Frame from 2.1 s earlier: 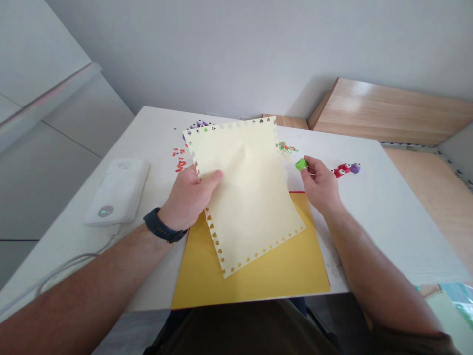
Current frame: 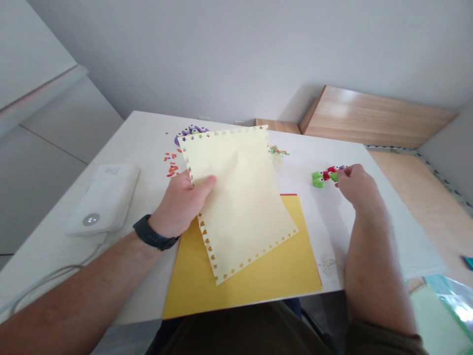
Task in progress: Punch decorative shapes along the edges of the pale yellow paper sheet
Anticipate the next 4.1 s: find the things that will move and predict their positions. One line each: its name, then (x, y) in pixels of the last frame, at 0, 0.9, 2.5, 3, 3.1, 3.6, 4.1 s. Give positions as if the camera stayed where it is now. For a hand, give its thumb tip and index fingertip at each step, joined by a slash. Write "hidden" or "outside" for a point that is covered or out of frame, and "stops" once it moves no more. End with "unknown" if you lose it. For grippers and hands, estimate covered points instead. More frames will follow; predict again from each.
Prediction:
pale yellow paper sheet: (236, 200) (239, 205) (248, 221) (249, 234) (249, 234) (250, 237) (247, 230)
red monster craft punch: hidden hidden (207, 137) (207, 137) (207, 137) (211, 137) (234, 126)
green monster craft punch: (335, 177) hidden (345, 187) stops
bunch of green, red and purple craft punches: (327, 175) (328, 171) (341, 176) stops
left hand: (222, 183)/(222, 170) (224, 183)/(223, 169) (225, 190)/(233, 181) (226, 191)/(231, 185) stops
right hand: (338, 173)/(342, 174) (319, 170)/(329, 162) unknown

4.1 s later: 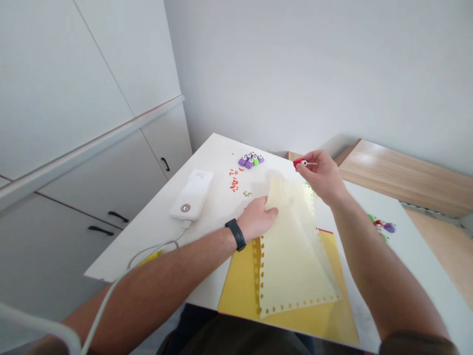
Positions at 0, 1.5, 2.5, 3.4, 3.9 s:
pale yellow paper sheet: (293, 251) (285, 217) (286, 213) stops
red monster craft punch: (300, 164) (331, 218) (328, 219) (328, 221) (326, 222)
left hand: (280, 212)/(283, 208) (278, 200)/(276, 191) (280, 199)/(277, 192) stops
right hand: (296, 164)/(302, 159) (328, 219)/(324, 212) (326, 227)/(324, 214) (327, 223)/(322, 215) (325, 225)/(320, 216)

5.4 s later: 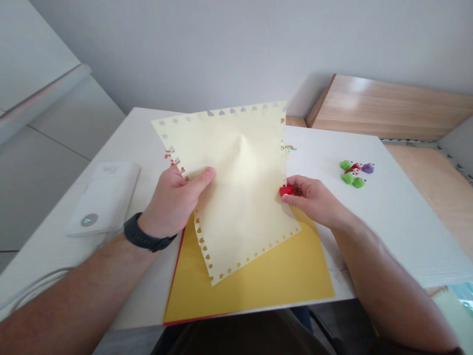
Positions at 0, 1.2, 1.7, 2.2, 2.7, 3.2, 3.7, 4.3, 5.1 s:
red monster craft punch: (286, 190) (287, 188) (290, 186) (291, 184) stops
left hand: (223, 168)/(220, 160) (221, 174)/(220, 162) (219, 173)/(218, 161) (218, 174)/(217, 163) (218, 176)/(218, 166) (218, 176)/(217, 165) (219, 174)/(218, 164) (218, 177)/(217, 168) (216, 179)/(213, 175)
right hand: (280, 198)/(282, 191) (281, 196)/(282, 190) (286, 191)/(283, 185) (289, 185)/(286, 182) (291, 182)/(287, 183) (291, 181)/(288, 182) stops

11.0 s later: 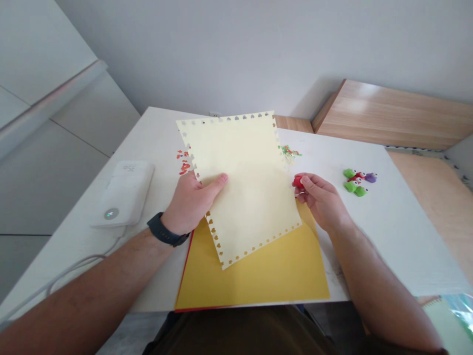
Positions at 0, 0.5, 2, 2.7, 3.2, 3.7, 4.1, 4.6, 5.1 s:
pale yellow paper sheet: (243, 184) (243, 185) (250, 216) stops
red monster craft punch: (298, 181) (298, 181) (291, 187) (270, 203) (268, 204) (266, 205) (269, 203) (280, 206) (282, 204)
left hand: (232, 179)/(228, 171) (231, 180)/(228, 174) (231, 183)/(224, 163) (261, 205)/(262, 204) (260, 206)/(259, 211) stops
right hand: (302, 177)/(298, 180) (303, 178)/(299, 179) (298, 183)/(286, 182) (278, 200)/(266, 197) (277, 201)/(264, 199) (275, 203)/(262, 201) (276, 199)/(266, 198) (266, 207)/(268, 209) (267, 203)/(267, 205)

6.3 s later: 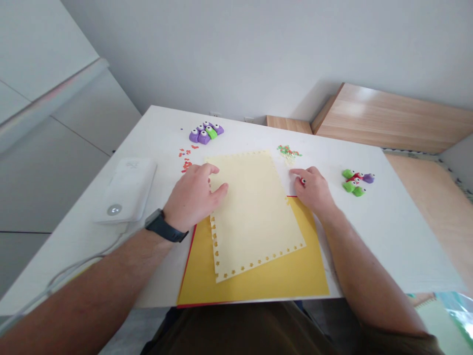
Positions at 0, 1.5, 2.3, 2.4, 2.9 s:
pale yellow paper sheet: (250, 210) (247, 201) (244, 193) (243, 189) (244, 188)
red monster craft punch: (302, 181) (300, 189) (292, 198) stops
left hand: (225, 185)/(218, 173) (219, 173)/(219, 168) stops
right hand: (299, 179)/(291, 173) (292, 190)/(291, 188) (292, 201)/(287, 197) stops

